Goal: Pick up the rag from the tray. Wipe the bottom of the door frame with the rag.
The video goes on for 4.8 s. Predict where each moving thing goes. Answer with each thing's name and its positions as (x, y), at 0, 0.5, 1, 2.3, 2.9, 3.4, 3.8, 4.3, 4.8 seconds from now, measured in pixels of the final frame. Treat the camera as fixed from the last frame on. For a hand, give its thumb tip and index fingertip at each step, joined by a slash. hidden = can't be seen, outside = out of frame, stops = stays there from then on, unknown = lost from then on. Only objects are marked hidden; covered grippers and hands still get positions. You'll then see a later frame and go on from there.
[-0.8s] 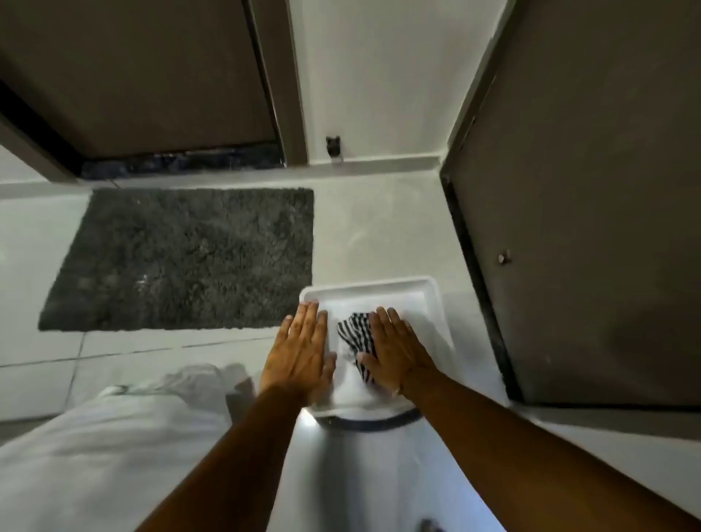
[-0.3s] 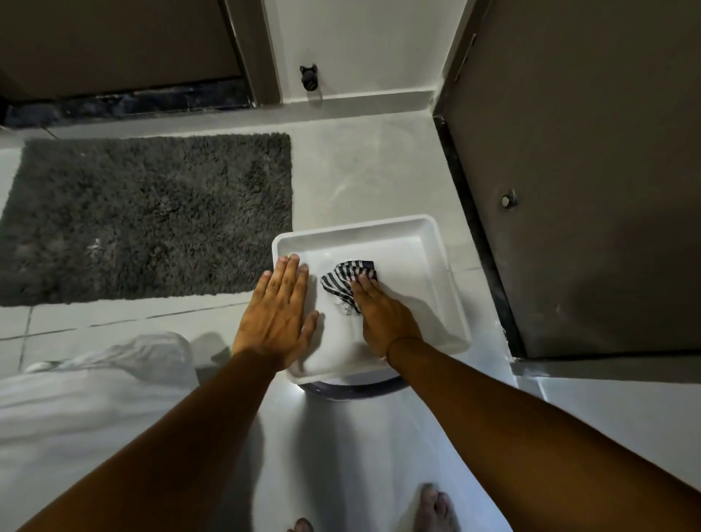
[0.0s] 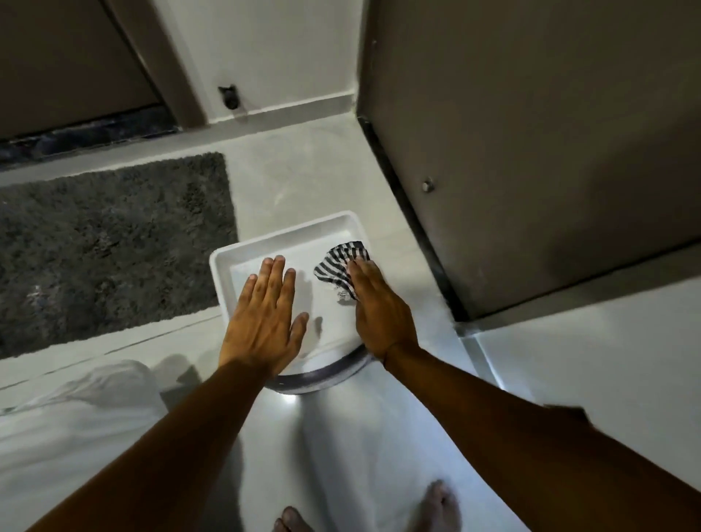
black-and-white striped rag: (342, 269) (514, 472) (510, 464) (471, 379) (488, 417) (470, 376) (486, 415) (503, 457) (493, 435)
left hand: (304, 310)/(287, 266) (435, 441)/(423, 402) (430, 438)/(423, 403) (433, 420)/(422, 380) (434, 420)/(422, 378) (433, 417)/(421, 375) (439, 436)/(432, 390) (444, 442)/(436, 398) (446, 442)/(436, 398)
right hand: (362, 295)/(354, 258) (528, 511)/(523, 471) (499, 490)/(506, 466) (471, 408)/(474, 380) (486, 443)/(495, 418) (462, 396)/(473, 374) (478, 436)/(489, 419) (495, 483)/(495, 452) (482, 453)/(489, 425)

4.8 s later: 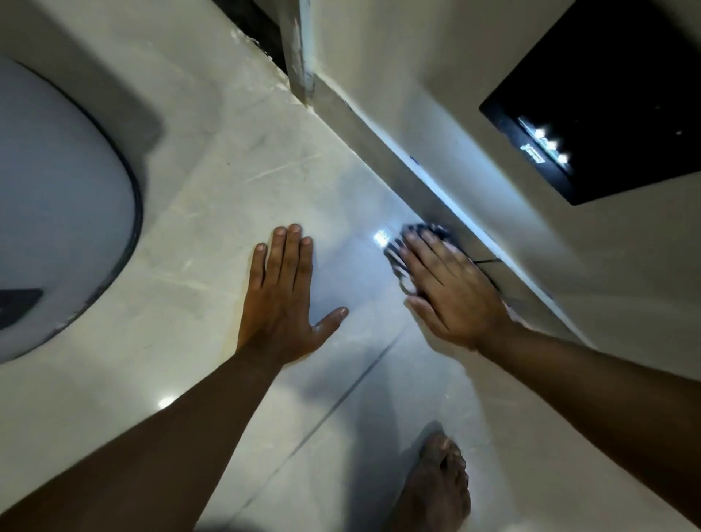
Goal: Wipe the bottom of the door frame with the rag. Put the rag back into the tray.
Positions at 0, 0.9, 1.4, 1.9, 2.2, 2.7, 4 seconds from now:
black-and-white striped rag: (419, 252) (327, 159) (292, 122) (468, 298) (351, 181) (466, 296) outside
left hand: (343, 302)/(303, 238) (315, 284)/(274, 221) (313, 277)/(265, 214) (360, 321)/(320, 253) (360, 322)/(317, 252) (370, 361)/(334, 279) unknown
right hand: (409, 289)/(408, 240) (329, 197)/(320, 152) (315, 173)/(299, 128) (510, 347)/(483, 310) (391, 222)/(362, 185) (518, 347)/(482, 306) outside

